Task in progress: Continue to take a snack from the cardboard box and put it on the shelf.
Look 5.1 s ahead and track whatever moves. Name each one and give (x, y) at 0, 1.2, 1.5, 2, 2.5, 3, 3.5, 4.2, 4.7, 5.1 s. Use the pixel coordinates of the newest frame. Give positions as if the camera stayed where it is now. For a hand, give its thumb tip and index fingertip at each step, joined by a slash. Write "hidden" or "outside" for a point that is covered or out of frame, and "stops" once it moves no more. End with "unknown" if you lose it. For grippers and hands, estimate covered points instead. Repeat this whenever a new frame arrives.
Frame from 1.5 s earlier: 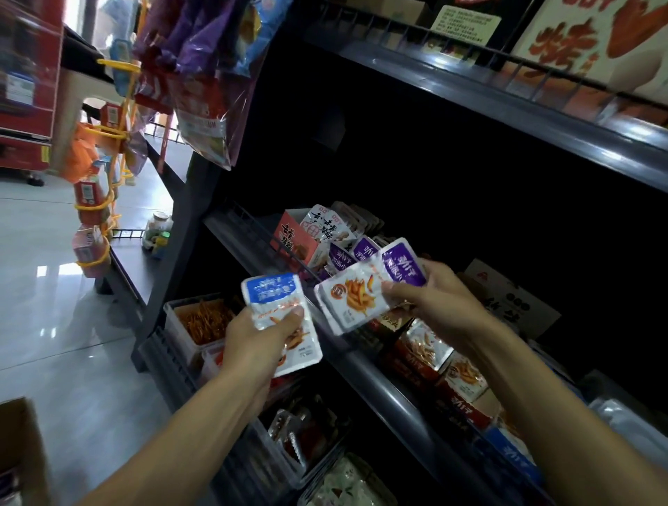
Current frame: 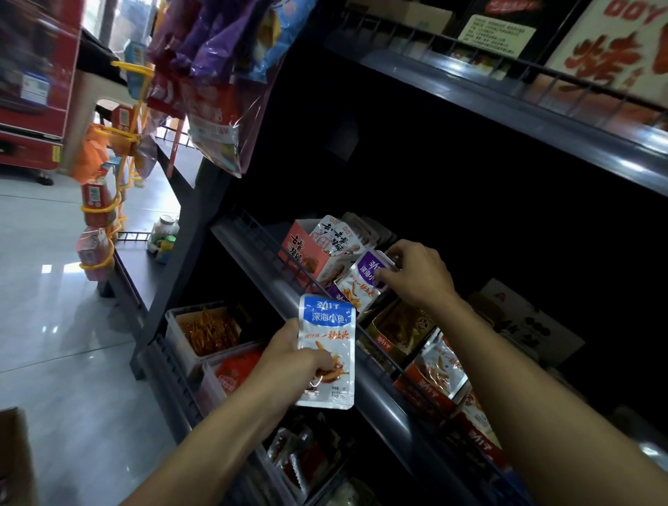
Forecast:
blue and white snack packet: (326, 351) (622, 428) (615, 436) (571, 455) (563, 453) (618, 491) stops
open cardboard box: (12, 461) (12, 461) (12, 461) (12, 461) (12, 461) (12, 461) (12, 461) (12, 461) outside outside
left hand: (330, 364)/(330, 333) (521, 476)/(507, 474) (561, 494)/(555, 443) (558, 491)/(539, 444) (555, 489)/(541, 442) (524, 485)/(509, 452) outside outside outside outside
right hand: (375, 272)/(392, 249) (644, 404)/(655, 412) (621, 413)/(642, 412) (581, 424)/(599, 430) (579, 422)/(589, 424) (559, 409)/(576, 410) (299, 481)/(313, 463) outside outside outside

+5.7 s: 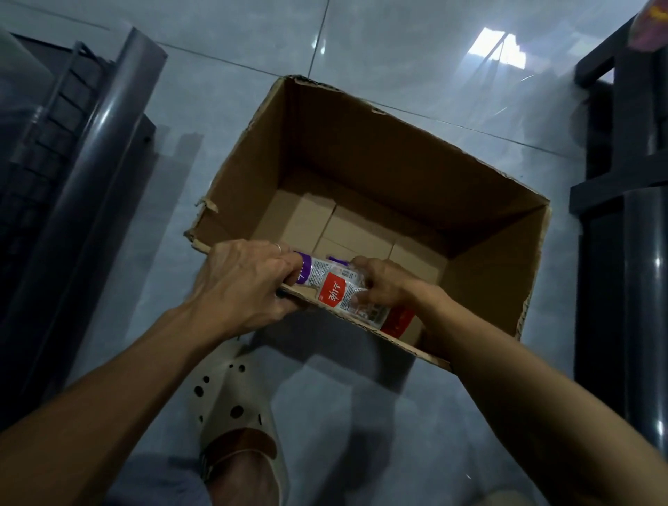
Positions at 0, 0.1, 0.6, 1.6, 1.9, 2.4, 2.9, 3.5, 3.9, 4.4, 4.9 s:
open cardboard box: (371, 224) (370, 226) (366, 248) (366, 248) (366, 248) (366, 248) (366, 248) hidden hidden hidden hidden
white snack packet with red top: (350, 296) (351, 291) (412, 229) hidden hidden hidden hidden hidden hidden hidden hidden
red konjac snack packet: (395, 320) (395, 319) (416, 294) hidden hidden hidden hidden hidden hidden hidden hidden
bunch of purple and white snack packets: (315, 270) (315, 266) (388, 154) hidden hidden hidden hidden hidden hidden hidden hidden
left hand: (301, 315)/(289, 277) (304, 313)/(291, 284) (368, 276)/(337, 229) unknown
right hand: (349, 297)/(346, 273) (351, 288)/(346, 270) (417, 227)/(412, 206) unknown

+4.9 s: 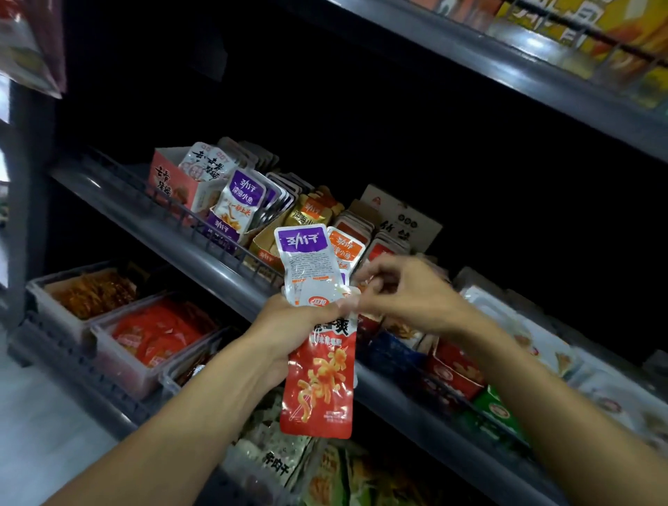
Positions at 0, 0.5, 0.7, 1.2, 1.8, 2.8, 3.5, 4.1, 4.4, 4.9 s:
red konjac snack packet: (322, 367) (399, 397) (451, 362) (501, 375) (523, 351) (489, 348) stops
bunch of purple and white snack packets: (311, 266) (352, 358) (380, 381) (427, 403) (393, 392) (388, 413) (316, 373) (254, 323) (215, 325) (262, 295)
left hand: (351, 306)/(342, 295) (378, 327)/(387, 335) (400, 347)/(406, 351) (459, 410)/(452, 380) (425, 396)/(419, 368) (406, 448)/(413, 404) (314, 329)/(321, 331) (228, 307)/(225, 296) (208, 299)/(202, 287) (184, 264)/(231, 258)
right hand: (343, 303)/(353, 285) (404, 367)/(409, 349) (471, 346)/(477, 329) (529, 374)/(526, 364) (535, 342)/(550, 356) (417, 372)/(428, 319) (347, 355)/(346, 317) (354, 300)/(353, 274) (355, 299)/(344, 285) (316, 282)/(321, 274)

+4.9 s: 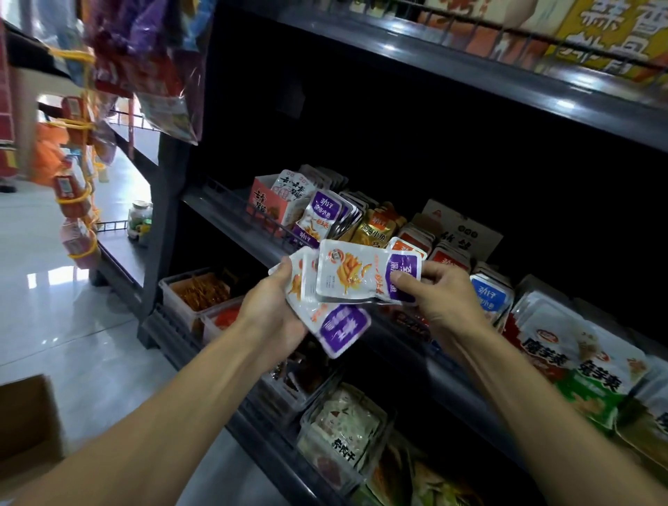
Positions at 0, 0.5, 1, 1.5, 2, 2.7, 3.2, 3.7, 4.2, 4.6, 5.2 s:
bunch of purple and white snack packets: (344, 287) (330, 277) (355, 303) (347, 289) (341, 240) (330, 201) (313, 210) (319, 207) (313, 213) (312, 212) (319, 213)
left hand: (290, 261)/(321, 259) (319, 271)/(327, 266) (342, 289)/(346, 262) (339, 291)/(345, 261) (312, 254)/(316, 249) (313, 240)/(312, 219) (320, 233)/(304, 197) (338, 232)/(316, 197) (317, 234)/(310, 198) (319, 228)/(312, 198) (319, 209)/(328, 192)
right hand: (388, 278)/(391, 272) (339, 291)/(359, 267) (370, 300)/(378, 259) (353, 281)/(363, 252) (349, 241)/(352, 226) (335, 196)/(352, 179) (308, 215)/(327, 182) (329, 204)/(341, 188) (321, 204)/(328, 183) (318, 195)/(319, 192) (318, 198)/(340, 182)

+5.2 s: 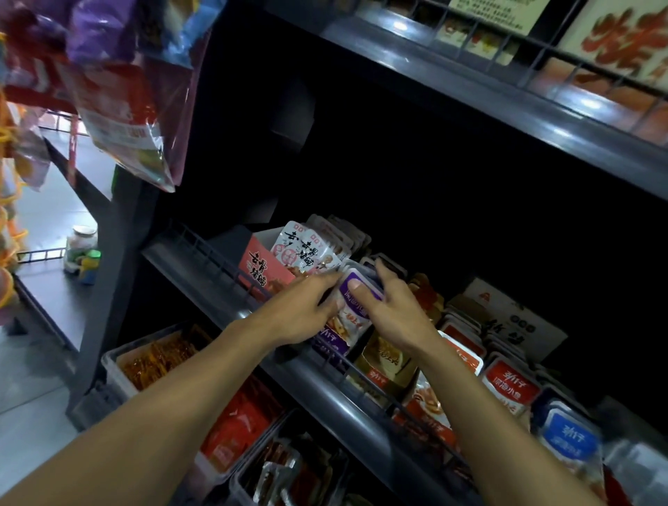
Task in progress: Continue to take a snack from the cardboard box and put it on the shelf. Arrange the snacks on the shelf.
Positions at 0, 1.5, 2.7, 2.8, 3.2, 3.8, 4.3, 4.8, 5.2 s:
blue and white snack packet: (569, 447) (569, 447) (569, 447) (569, 447) (569, 447) (569, 447) (569, 447) (572, 473) (568, 464)
orange and white snack packets: (444, 381) (444, 381) (448, 380) (445, 379) (445, 367) (444, 373) (444, 371) stops
left hand: (349, 298)/(358, 269) (350, 313)/(357, 284) (443, 428)/(436, 380) (440, 428)/(432, 378) (435, 424)/(428, 374) (437, 424)/(429, 373) (437, 425)/(428, 372) (515, 457)/(496, 409) outside/(562, 466)
right hand: (348, 283)/(372, 255) (364, 274)/(375, 256) (448, 374)/(467, 328) (442, 377)/(462, 328) (443, 364)/(465, 338) (439, 359)/(466, 324) (440, 358)/(469, 323) (549, 394)/(562, 374) (559, 441)/(572, 394)

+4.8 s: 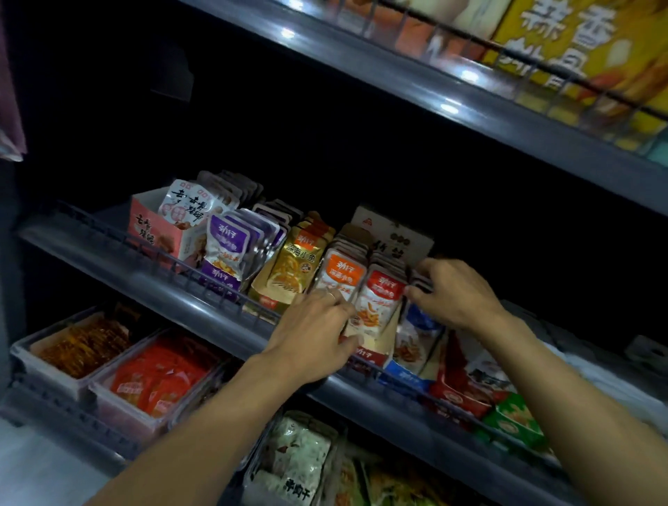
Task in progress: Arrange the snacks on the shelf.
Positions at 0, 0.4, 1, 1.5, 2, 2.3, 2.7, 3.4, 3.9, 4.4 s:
blue and white snack packet: (415, 336) (420, 333) (419, 336) (417, 331) (416, 335) (424, 340) (425, 328) (428, 335) (422, 323) (422, 323)
red konjac snack packet: (482, 373) (482, 373) (482, 373) (482, 373) (482, 373) (482, 373) (485, 365) (485, 370) (499, 377) (485, 364)
left hand: (369, 333)/(363, 304) (417, 366)/(414, 335) (417, 372)/(413, 344) (416, 373)/(408, 351) (416, 373)/(411, 349) (441, 364)/(431, 326) (454, 364)/(442, 326) (447, 356)/(444, 315) (517, 365)/(520, 317) (567, 388)/(559, 341)
right hand: (404, 285)/(417, 269) (417, 320)/(429, 284) (417, 327)/(430, 300) (411, 326)/(431, 300) (419, 311)/(432, 295) (467, 289)/(472, 284) (492, 333)/(491, 318) (497, 356)/(506, 315) (532, 387)/(555, 334) (607, 415)/(615, 369)

